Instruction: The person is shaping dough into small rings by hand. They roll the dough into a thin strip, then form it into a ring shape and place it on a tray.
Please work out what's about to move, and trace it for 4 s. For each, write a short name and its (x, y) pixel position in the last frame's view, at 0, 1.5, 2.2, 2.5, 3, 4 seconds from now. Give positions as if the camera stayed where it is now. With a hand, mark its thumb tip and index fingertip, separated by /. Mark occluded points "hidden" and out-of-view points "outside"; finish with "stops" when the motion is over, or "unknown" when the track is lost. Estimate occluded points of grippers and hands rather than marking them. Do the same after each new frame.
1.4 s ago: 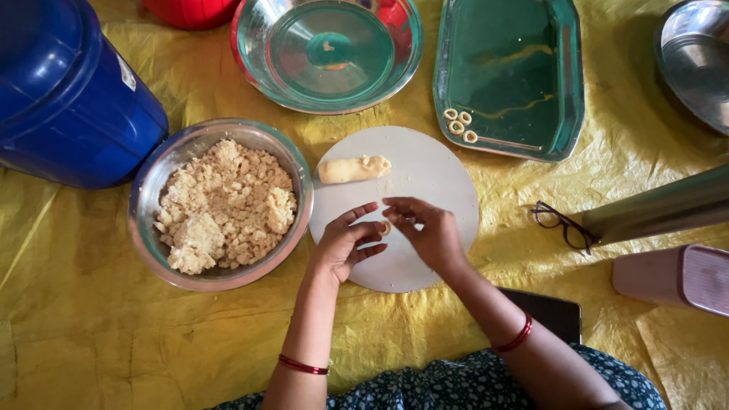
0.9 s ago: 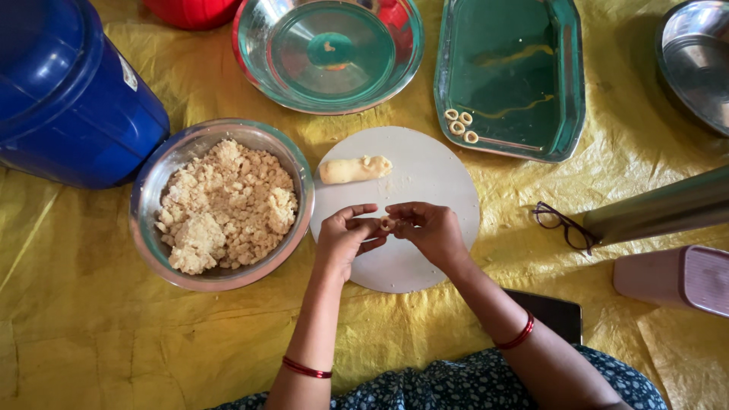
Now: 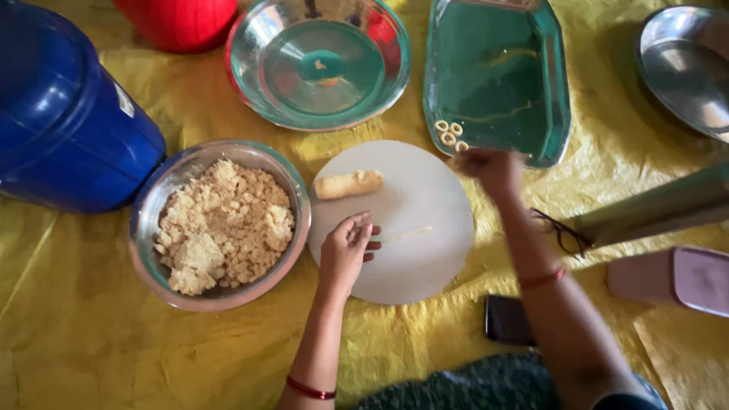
small dough ring: (456, 163) outside stops
long dough strip / ring: (406, 233) (406, 233) (406, 233) (406, 233) (385, 264) (393, 265)
left hand: (369, 228)/(371, 217) (362, 219)/(364, 207) (357, 239)/(348, 230) (364, 268)/(358, 263) (391, 272)/(383, 257) (384, 253)/(387, 261)
right hand: (459, 161)/(463, 153) (669, 296)/(656, 279) (512, 254)/(497, 238) (415, 243)/(407, 236) (398, 268)/(393, 256) (401, 256)/(388, 244)

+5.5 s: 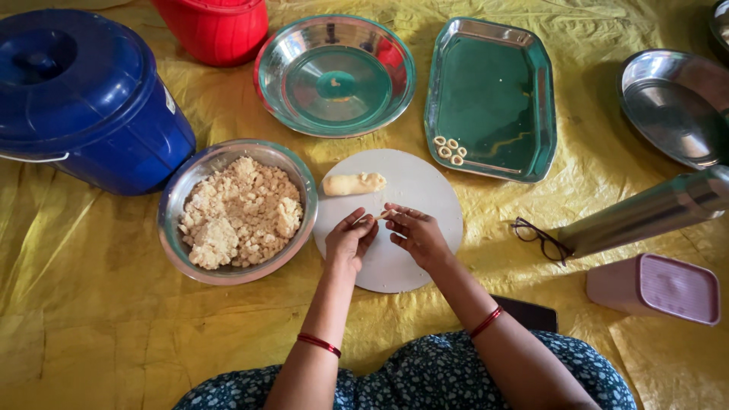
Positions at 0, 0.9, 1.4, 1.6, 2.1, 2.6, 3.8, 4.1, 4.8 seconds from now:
long dough strip / ring: (379, 218) (380, 219) (383, 230) (383, 231) (382, 226) (382, 225) (380, 223) (440, 177) (471, 161)
left hand: (368, 220)/(364, 211) (372, 215)/(370, 206) (377, 230)/(374, 212) (378, 231)/(376, 213) (372, 226)/(372, 212) (372, 227)/(368, 208) (367, 208)/(373, 210) (362, 206)/(369, 208) (361, 206)/(368, 209)
right hand: (396, 213)/(389, 207) (388, 218)/(383, 211) (388, 224)/(386, 200) (384, 225)/(380, 205) (388, 227)/(385, 210) (385, 225)/(385, 211) (387, 222)/(387, 213) (443, 176)/(444, 169) (475, 158)/(475, 151)

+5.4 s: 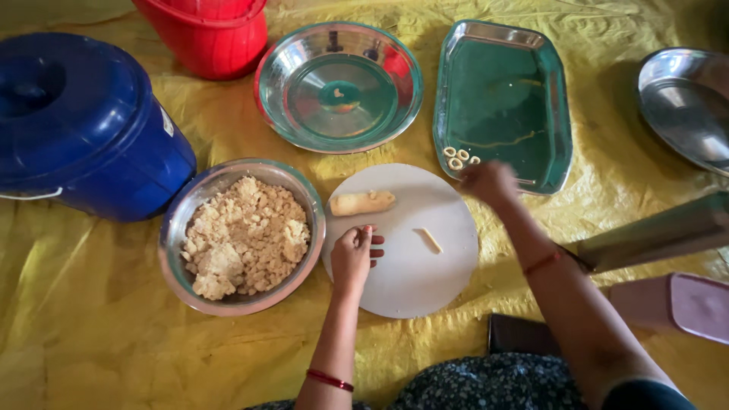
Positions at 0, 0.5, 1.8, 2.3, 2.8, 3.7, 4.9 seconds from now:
short dough strip / ring: (432, 240) (431, 238) (393, 235) (395, 237) (395, 241) stops
left hand: (369, 228)/(378, 229) (388, 247)/(396, 249) (372, 267)/(372, 227) (376, 265)/(372, 232) (379, 270)/(371, 241) (378, 272)/(376, 234) (374, 277)/(374, 241)
right hand: (467, 181)/(464, 178) (428, 238)/(430, 233) (428, 256)/(414, 225) (431, 260)/(416, 230) (432, 259)/(417, 231) (418, 267)/(403, 236) (411, 268)/(402, 238)

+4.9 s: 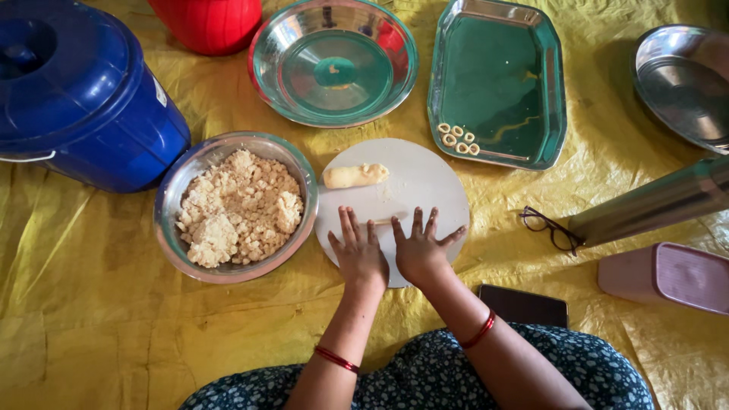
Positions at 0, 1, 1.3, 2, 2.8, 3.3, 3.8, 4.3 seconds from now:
left hand: (368, 253)/(369, 218) (362, 221)/(368, 218) (368, 216)/(370, 211) (372, 212)/(377, 213) (372, 219)/(368, 210) (372, 218)/(367, 209) (375, 220)/(370, 206) (374, 214)/(371, 202)
right hand: (405, 244)/(396, 216) (389, 224)/(387, 215) (388, 214)/(384, 204) (385, 218)/(385, 207) (384, 216)/(378, 195) (393, 211)/(387, 194) (390, 216)/(383, 201) (387, 216)/(384, 201)

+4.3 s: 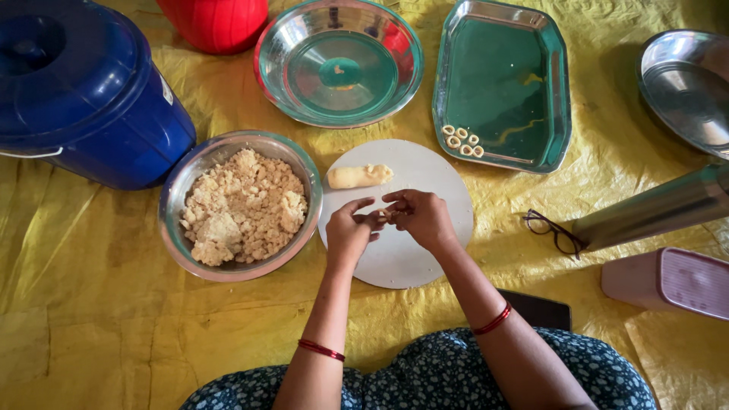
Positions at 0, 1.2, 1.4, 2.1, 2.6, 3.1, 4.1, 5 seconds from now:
short dough strip / ring: (383, 214) (493, 139) (488, 141) stops
left hand: (378, 212)/(374, 200) (361, 204)/(368, 201) (361, 203)/(368, 200) (362, 202)/(369, 200) (373, 212)/(372, 194) (373, 212)/(375, 198) (380, 215)/(360, 188) (386, 205)/(416, 189)
right hand: (391, 214)/(387, 200) (492, 134)/(495, 132) (488, 136)/(490, 132) (408, 178)/(405, 160) (395, 183)/(383, 172) (397, 186)/(398, 183) (402, 174)/(390, 160) (394, 178)/(420, 144)

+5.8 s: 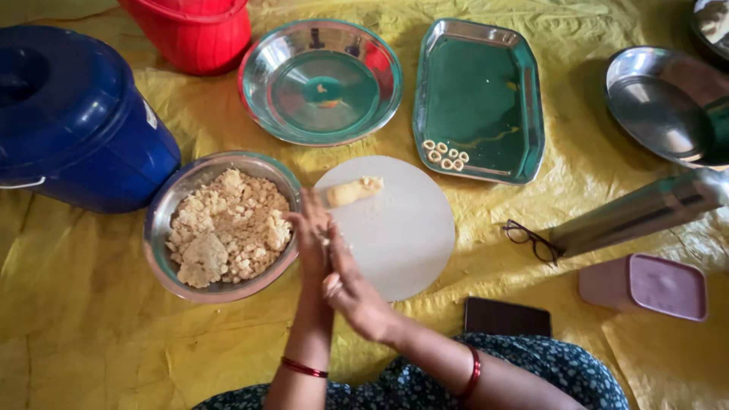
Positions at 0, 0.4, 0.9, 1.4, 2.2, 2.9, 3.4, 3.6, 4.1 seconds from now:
small rolled dough piece: hidden hidden hidden (375, 219) (385, 231) (379, 237) (353, 233) (351, 232) (353, 227)
left hand: (309, 219)/(324, 197) (405, 235)/(433, 218) (356, 226)/(390, 203) (333, 221)/(372, 200) (376, 234)/(381, 214) (376, 237)/(377, 243) (342, 232)/(348, 220) (339, 237)/(347, 217) (344, 234)/(354, 216)
right hand: (334, 273)/(351, 224) (413, 187)/(441, 152) (378, 205)/(394, 169) (385, 229)/(383, 203) (384, 236)/(385, 226) (381, 240)/(380, 234) (404, 245)/(388, 226) (397, 256)/(386, 224) (396, 255)/(390, 228)

